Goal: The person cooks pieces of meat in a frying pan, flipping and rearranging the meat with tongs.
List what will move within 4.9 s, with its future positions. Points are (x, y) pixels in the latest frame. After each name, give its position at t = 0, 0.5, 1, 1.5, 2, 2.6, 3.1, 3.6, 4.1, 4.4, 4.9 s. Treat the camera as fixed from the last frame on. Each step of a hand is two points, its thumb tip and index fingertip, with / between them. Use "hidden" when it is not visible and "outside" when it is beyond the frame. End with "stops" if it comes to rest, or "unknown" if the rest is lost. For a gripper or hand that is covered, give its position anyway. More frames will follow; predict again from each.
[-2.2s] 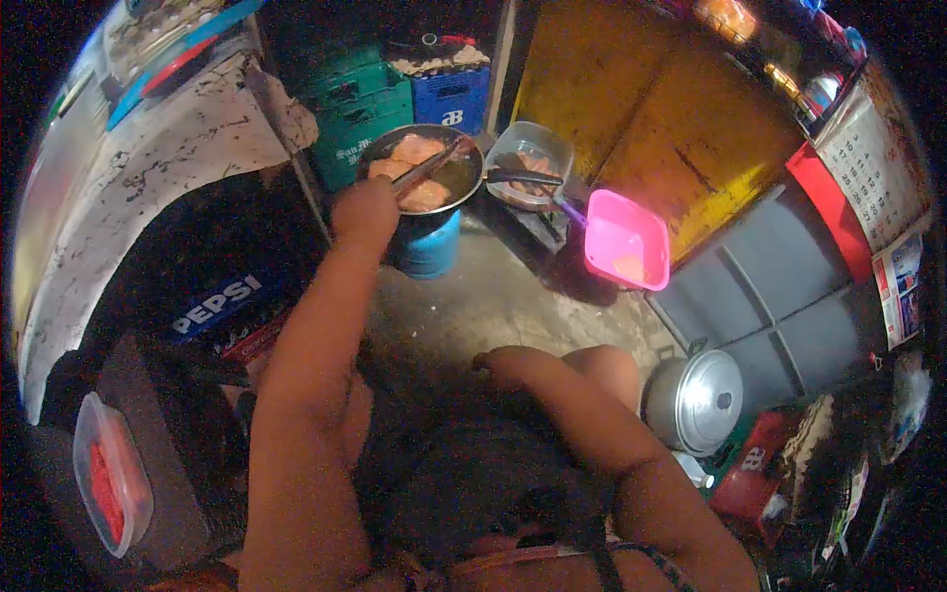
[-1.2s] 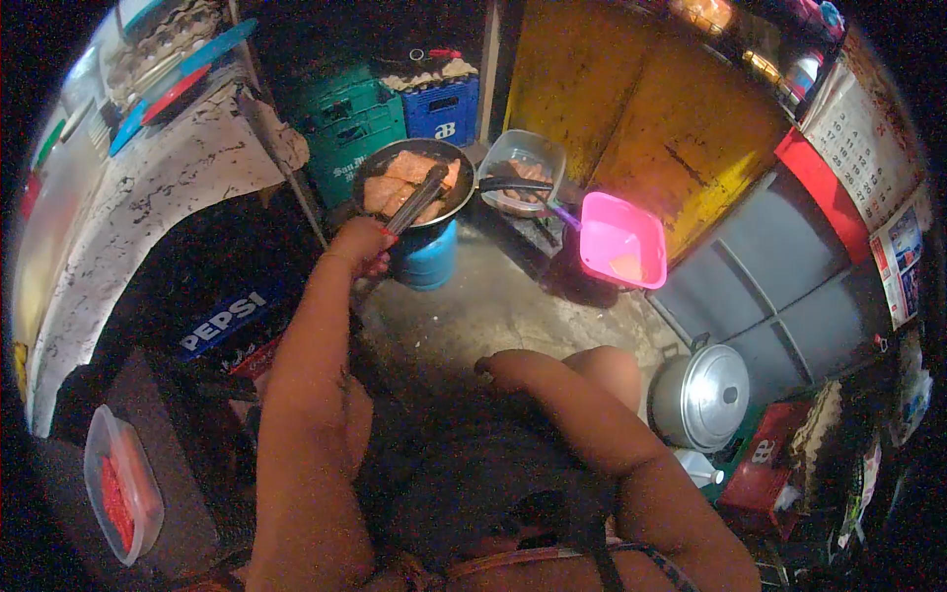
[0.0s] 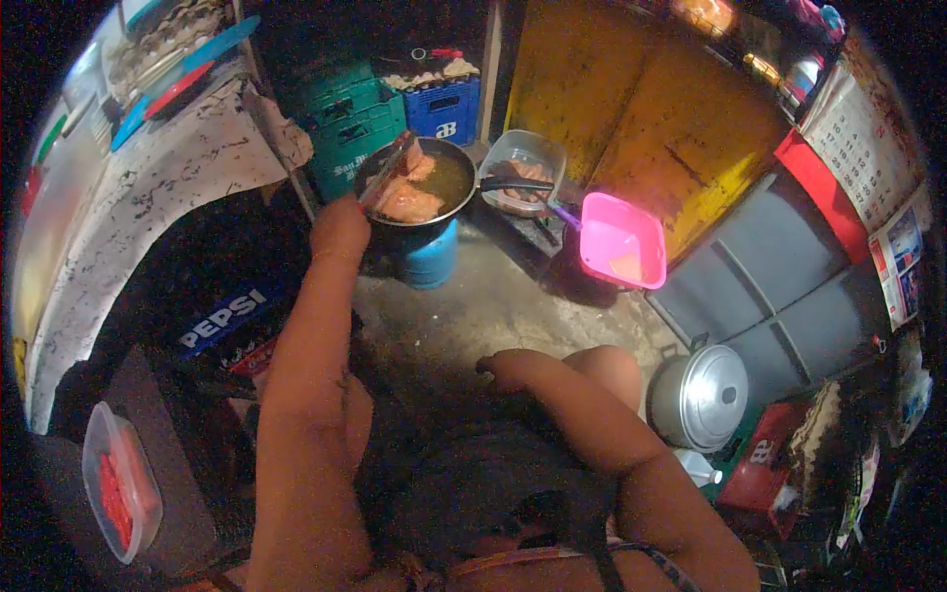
metal tongs with red handle: (380, 178) (413, 199) (414, 206) (350, 170) (347, 193) (352, 178) (351, 191) (357, 193) (341, 179) (348, 203) (370, 224)
left hand: (354, 211)/(354, 212) (382, 221)/(381, 227) (385, 225)/(380, 228) (345, 214)/(351, 220) (357, 215)/(361, 222) (362, 201)/(377, 218) (373, 209)/(362, 202) (363, 210)/(364, 210) (340, 216)/(338, 238) (343, 239)/(326, 234) (333, 247)/(333, 241)
right hand: (489, 393)/(480, 370) (489, 392)/(480, 371) (488, 394)/(481, 370) (480, 387)/(478, 366) (495, 397)/(487, 374) (397, 408)/(387, 393) (422, 419)/(413, 416) (437, 420)/(425, 411) (497, 356)/(491, 333) (469, 388)/(456, 363) (475, 387)/(464, 366)

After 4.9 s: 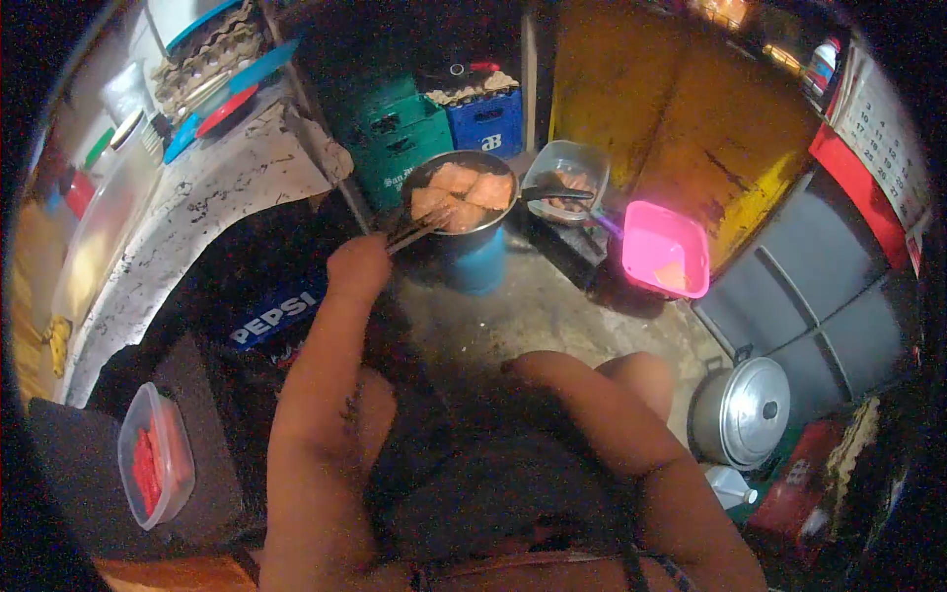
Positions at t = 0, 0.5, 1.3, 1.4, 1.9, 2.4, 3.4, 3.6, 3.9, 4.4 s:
metal tongs with red handle: (413, 232) (431, 233) (405, 217) (405, 216) (407, 221) (402, 221) (402, 211) (402, 213) (403, 211) (381, 207)
pink meat slice: (429, 201) (429, 201) (429, 201) (429, 201) (429, 201) (429, 201) (430, 187) (432, 189) (441, 184) (427, 181)
left hand: (378, 253)/(378, 248) (398, 248)/(398, 243) (382, 234)/(376, 242) (384, 231)/(379, 237) (374, 239)/(373, 239) (370, 234)/(369, 236) (373, 232)/(369, 234) (372, 231)/(370, 231) (367, 231)/(367, 227) (358, 248)/(349, 234)
right hand: (514, 391)/(504, 371) (517, 392)/(502, 374) (507, 392)/(499, 376) (511, 393)/(504, 375) (520, 392)/(502, 373) (511, 394)/(504, 387) (501, 390)/(493, 379) (507, 392)/(496, 383) stops

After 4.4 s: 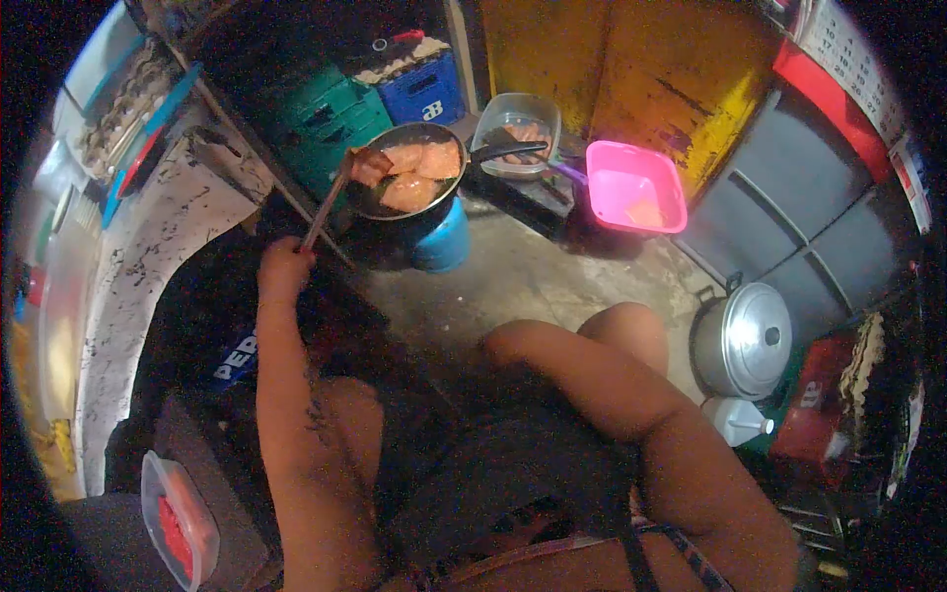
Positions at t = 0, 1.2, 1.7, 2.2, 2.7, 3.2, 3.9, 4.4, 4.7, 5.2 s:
metal tongs with red handle: (324, 207) (346, 218) (369, 189) (367, 182) (364, 175) (353, 197) (361, 194) (356, 183) stops
left hand: (310, 256)/(298, 244) (321, 251)/(317, 253) (343, 217)/(339, 218) (345, 211)/(342, 209) (342, 210)/(337, 200) (344, 231)/(337, 231) (330, 215)/(329, 215) (332, 208)/(330, 207) stops

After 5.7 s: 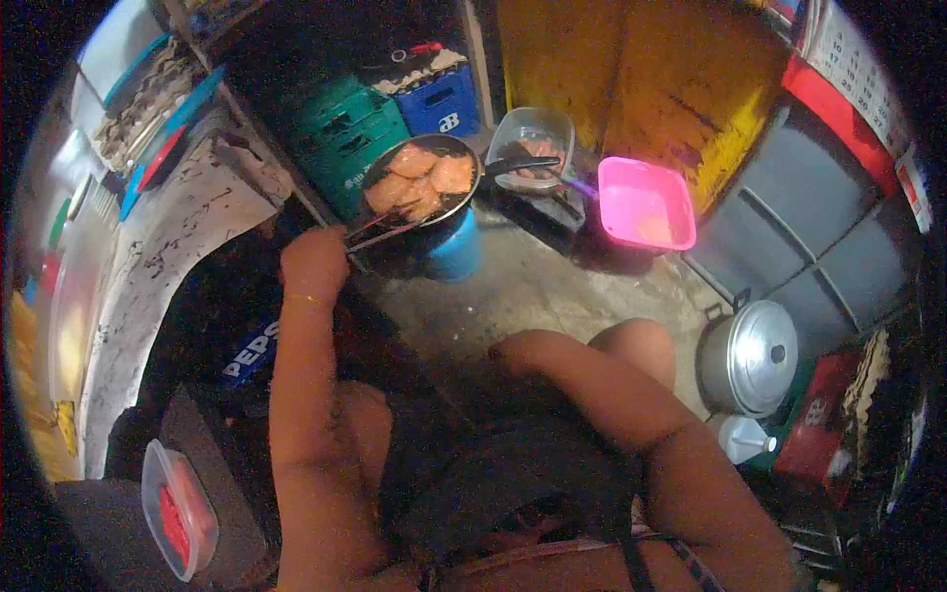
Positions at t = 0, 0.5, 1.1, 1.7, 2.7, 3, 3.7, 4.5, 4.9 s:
metal tongs with red handle: (374, 231) (379, 210) (366, 225) (378, 229) (400, 208) (412, 201) (396, 199) (413, 207) (389, 205)
pink meat slice: (451, 173) (451, 173) (451, 173) (451, 173) (451, 173) (447, 165) (432, 166) (454, 169) (448, 172)
left hand: (333, 250)/(337, 243) (337, 237)/(339, 238) (333, 256)/(332, 252) (341, 251)/(342, 250) (370, 231)/(370, 231) (387, 224)/(385, 228) (384, 239)/(377, 235) (391, 246)/(386, 240) (367, 243)/(359, 237)

